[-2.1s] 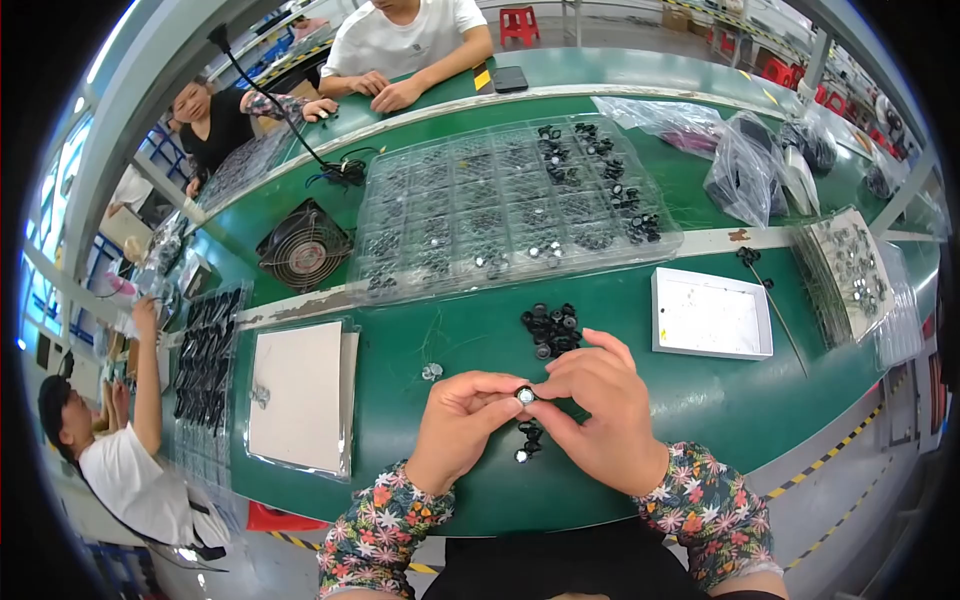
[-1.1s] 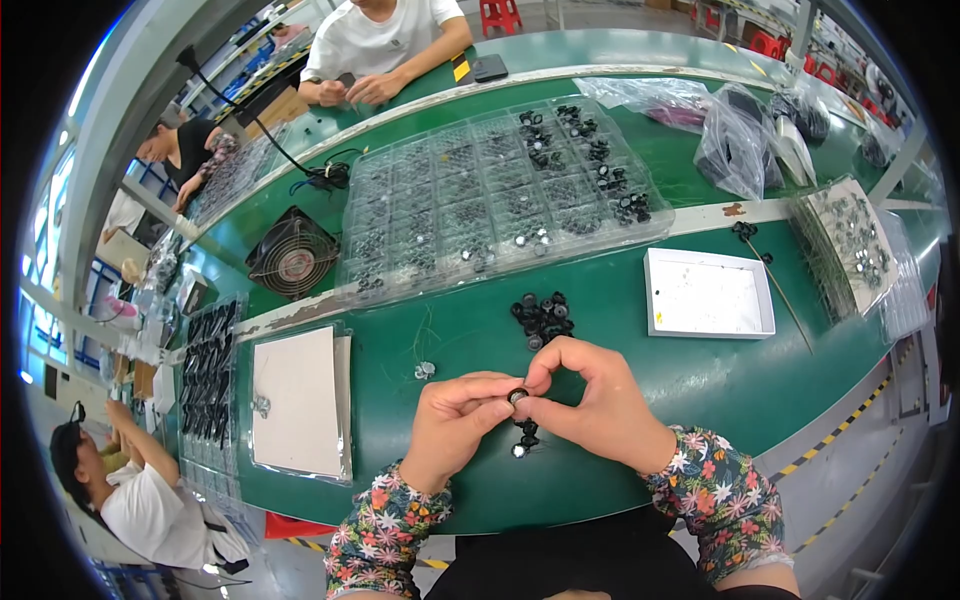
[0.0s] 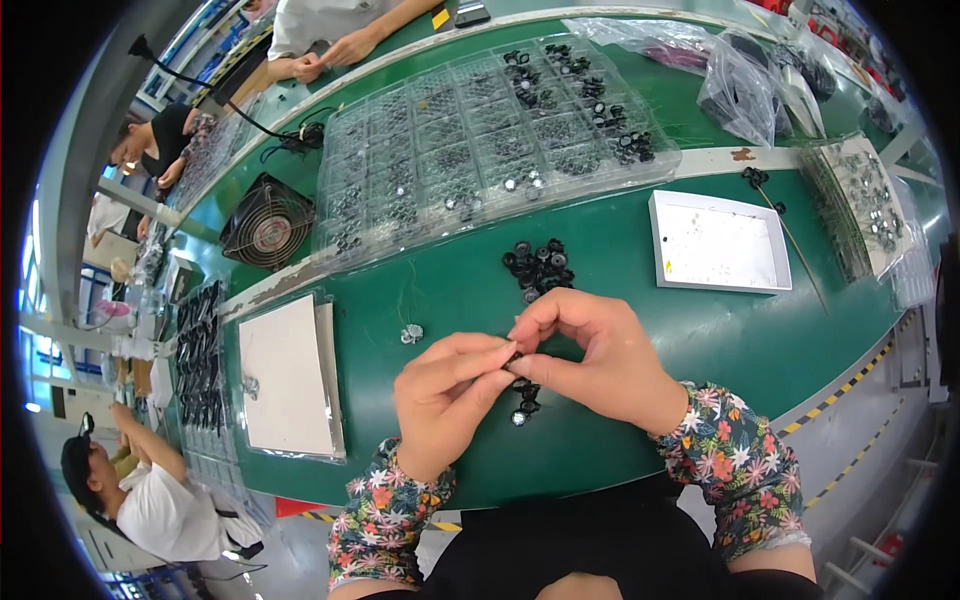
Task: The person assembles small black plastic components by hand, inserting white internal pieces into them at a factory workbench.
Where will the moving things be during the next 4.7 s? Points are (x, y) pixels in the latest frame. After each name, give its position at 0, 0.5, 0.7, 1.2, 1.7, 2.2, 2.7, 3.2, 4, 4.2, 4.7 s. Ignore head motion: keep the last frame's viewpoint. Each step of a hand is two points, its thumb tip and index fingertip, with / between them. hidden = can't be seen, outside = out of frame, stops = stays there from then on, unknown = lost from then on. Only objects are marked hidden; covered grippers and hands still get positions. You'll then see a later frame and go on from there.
black earphone shell with silver driver: (513, 360) (507, 347) (508, 344) (509, 347) (494, 335) (498, 346) hidden hidden hidden hidden hidden
bunch of wired black earphone shells: (525, 402) (525, 402) (525, 402) (525, 402) (525, 402) (525, 402) (525, 402) (525, 402) (525, 402) (516, 416) (516, 420)
left hand: (516, 382)/(521, 354) (505, 361)/(511, 331) (502, 353)/(510, 330) (511, 352)/(517, 335) (501, 345)/(502, 309) (505, 353)/(507, 316) (494, 345)/(495, 330) (490, 333)/(495, 316) (547, 397)/(541, 374) (556, 426)/(553, 383) (546, 424)/(545, 400)
right hand: (524, 375)/(524, 345) (529, 350)/(535, 340) (526, 348)/(533, 342) (529, 351)/(539, 349) (529, 344)/(526, 331) (538, 352)/(528, 340) (532, 354)/(528, 344) (587, 333)/(585, 332) (579, 429)/(572, 366) (584, 424)/(575, 378) (599, 409)/(599, 404)

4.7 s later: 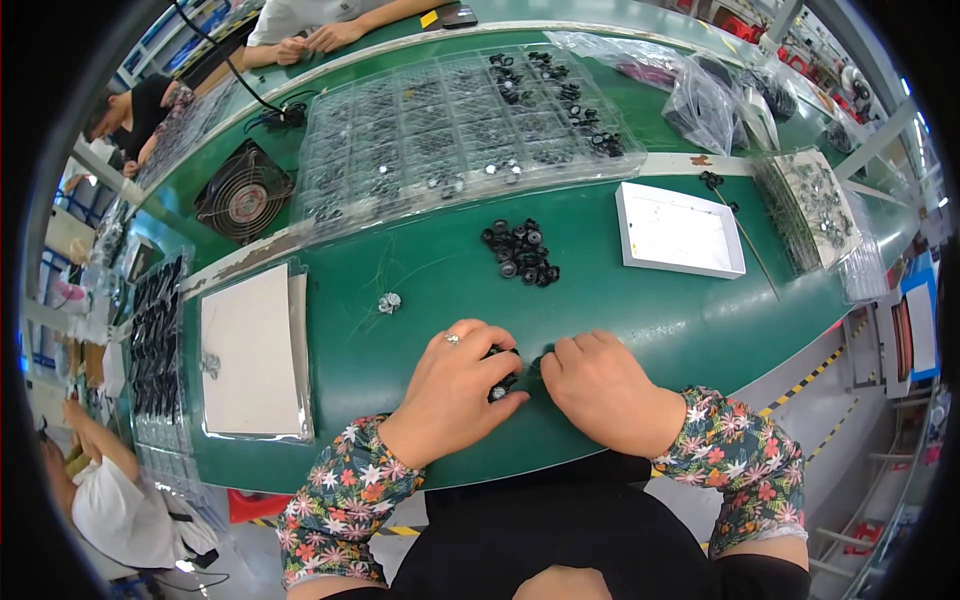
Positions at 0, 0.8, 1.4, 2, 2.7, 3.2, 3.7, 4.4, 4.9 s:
bunch of wired black earphone shells: (502, 382) (513, 365) (511, 362) (512, 364) (526, 213) hidden hidden hidden hidden
left hand: (521, 400)/(520, 374) (539, 388)/(534, 382) (538, 390)/(540, 378) (537, 389)/(543, 379) (509, 380)/(506, 330) (509, 377)/(511, 344) (506, 372)/(508, 342) (352, 280)/(358, 267) (406, 316)/(399, 295)
right hand: (572, 384)/(573, 378) (574, 397)/(570, 381) (565, 392)/(564, 380) (555, 396)/(565, 382) (573, 199)/(587, 196) (559, 122)/(564, 123) (593, 132)/(579, 127) (511, 292)/(491, 246) (484, 338)/(471, 321)

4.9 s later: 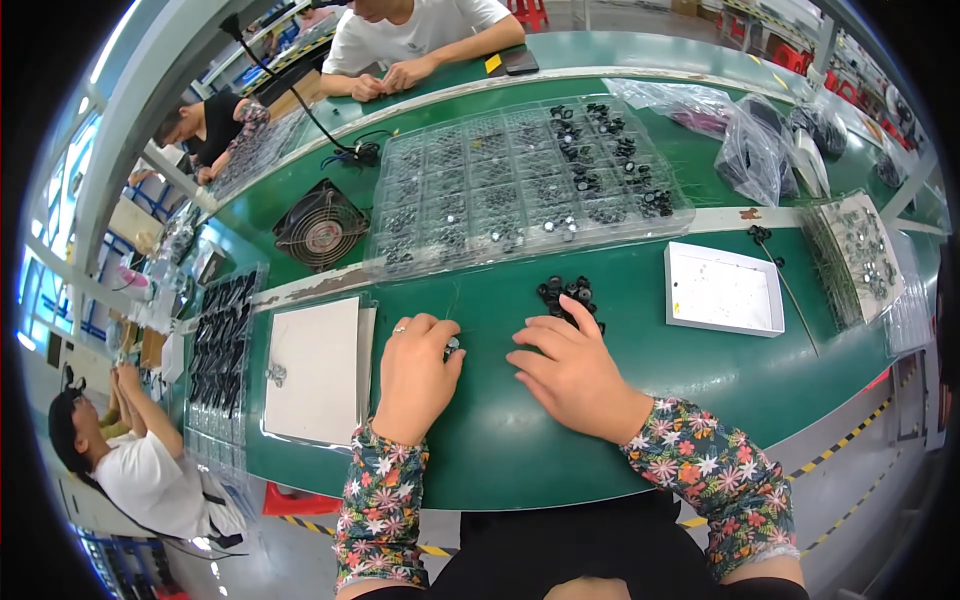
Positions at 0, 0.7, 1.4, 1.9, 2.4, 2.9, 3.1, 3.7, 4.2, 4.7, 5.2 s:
small silver speaker driver with wire: hidden hidden (498, 364) (540, 337) (527, 374) (539, 356) (549, 342) (529, 381) (529, 376) stops
small silver speaker driver with wire: hidden hidden hidden hidden (522, 377) (498, 356) (488, 361) hidden hidden hidden hidden
small white adhesive backing ring: hidden hidden hidden hidden hidden (539, 356) (549, 342) (529, 381) (529, 376) (518, 367) (520, 368)
left hand: (465, 353)/(461, 334) (499, 373)/(500, 330) (495, 372)/(499, 358) (453, 349)/(445, 302) (530, 384)/(531, 360) (513, 372)/(508, 349) (493, 365)/(496, 348) (519, 382)/(515, 364) (524, 375)/(535, 352) (511, 365)/(524, 353) (517, 370)/(527, 361)
right hand: (533, 380)/(523, 364) (514, 365)/(497, 353) (520, 368)/(517, 357) (549, 346)/(546, 335) (540, 376)/(536, 357) (552, 369)/(541, 352) (560, 350)/(547, 338) (545, 388)/(530, 372) (546, 378)/(544, 363) stops

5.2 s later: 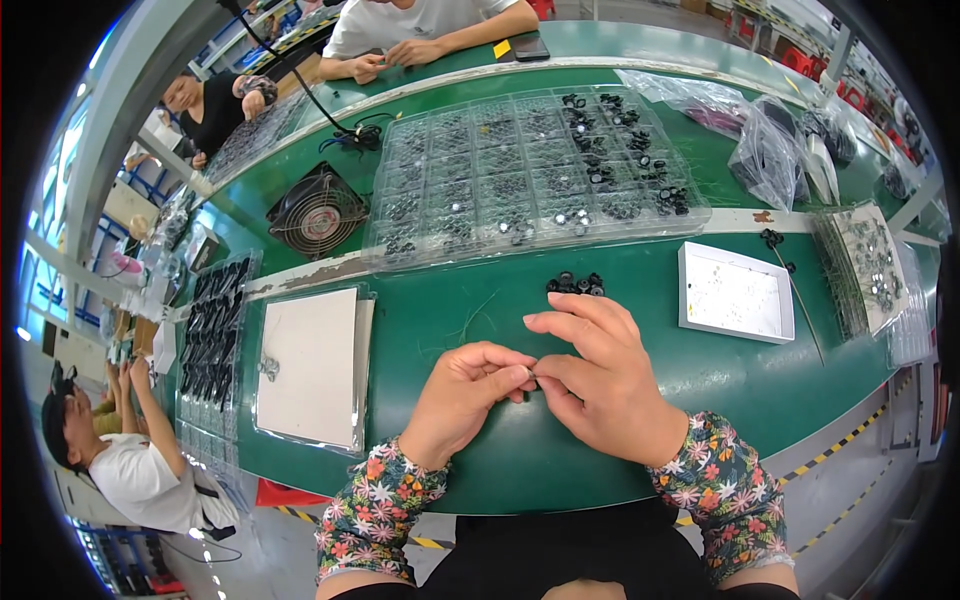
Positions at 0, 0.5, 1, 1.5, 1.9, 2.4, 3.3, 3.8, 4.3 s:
small silver speaker driver with wire: (531, 374) (530, 373) (531, 373) (521, 361) (531, 357) (532, 360) (530, 376) (511, 363) (501, 366)
small white adhesive backing ring: (528, 370) (530, 372) (532, 373) (641, 290) hidden hidden hidden hidden hidden
left hand: (523, 371)/(534, 361) (521, 371)/(536, 361) (523, 371)/(541, 361) (502, 356)/(522, 347) (519, 350)/(537, 353) (523, 358)/(540, 356) (523, 378)/(543, 363) (505, 361)/(520, 351) (499, 370)/(511, 354)
right hand: (555, 380)/(556, 371) (555, 381)/(550, 367) (555, 377)/(558, 372) (664, 294)/(669, 290) (748, 278)/(747, 269) (548, 374)/(558, 357) (554, 380)/(560, 375) (548, 385)/(551, 385) (559, 382)/(561, 349)

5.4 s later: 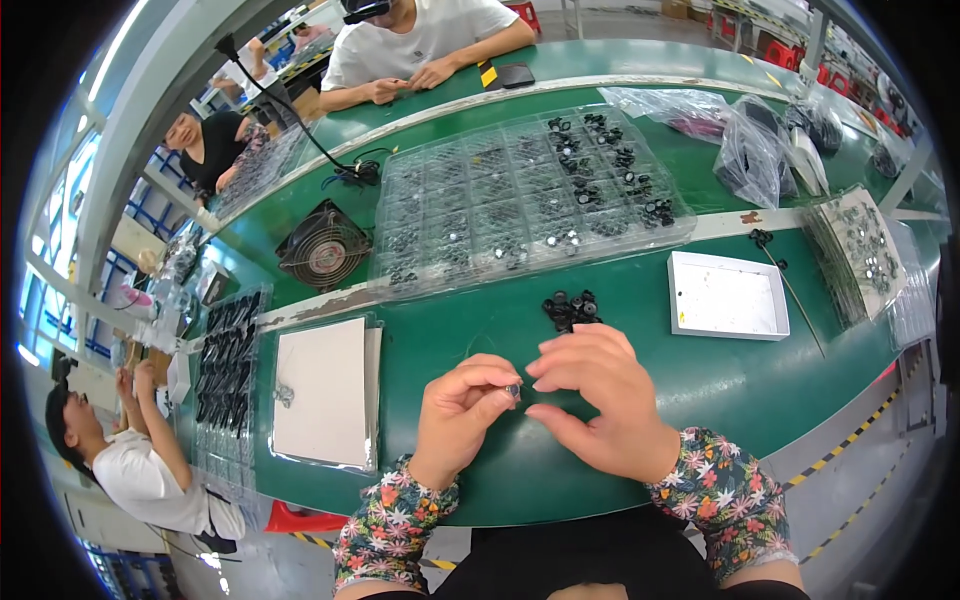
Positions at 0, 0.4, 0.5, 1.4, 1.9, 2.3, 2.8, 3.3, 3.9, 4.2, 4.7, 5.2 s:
small silver speaker driver with wire: (513, 391) (523, 394) (521, 393) (556, 374) (594, 337) (579, 363) (562, 387) (569, 383) (564, 387) stops
left hand: (513, 399)/(516, 381) (520, 403)/(518, 383) (519, 402)/(516, 384) (518, 374)/(529, 352) (567, 349)/(566, 328) (565, 391)/(569, 365) (554, 405)/(561, 369) (551, 402)/(553, 370) (550, 402)/(553, 376) (555, 408)/(558, 377) stops
right hand: (544, 408)/(548, 390) (540, 406)/(543, 386) (540, 405)/(542, 386) (572, 379)/(577, 360) (602, 346)/(609, 330) (593, 370)/(596, 354) (575, 395)/(576, 376) (583, 391)/(583, 371) (578, 395)/(583, 376) stops

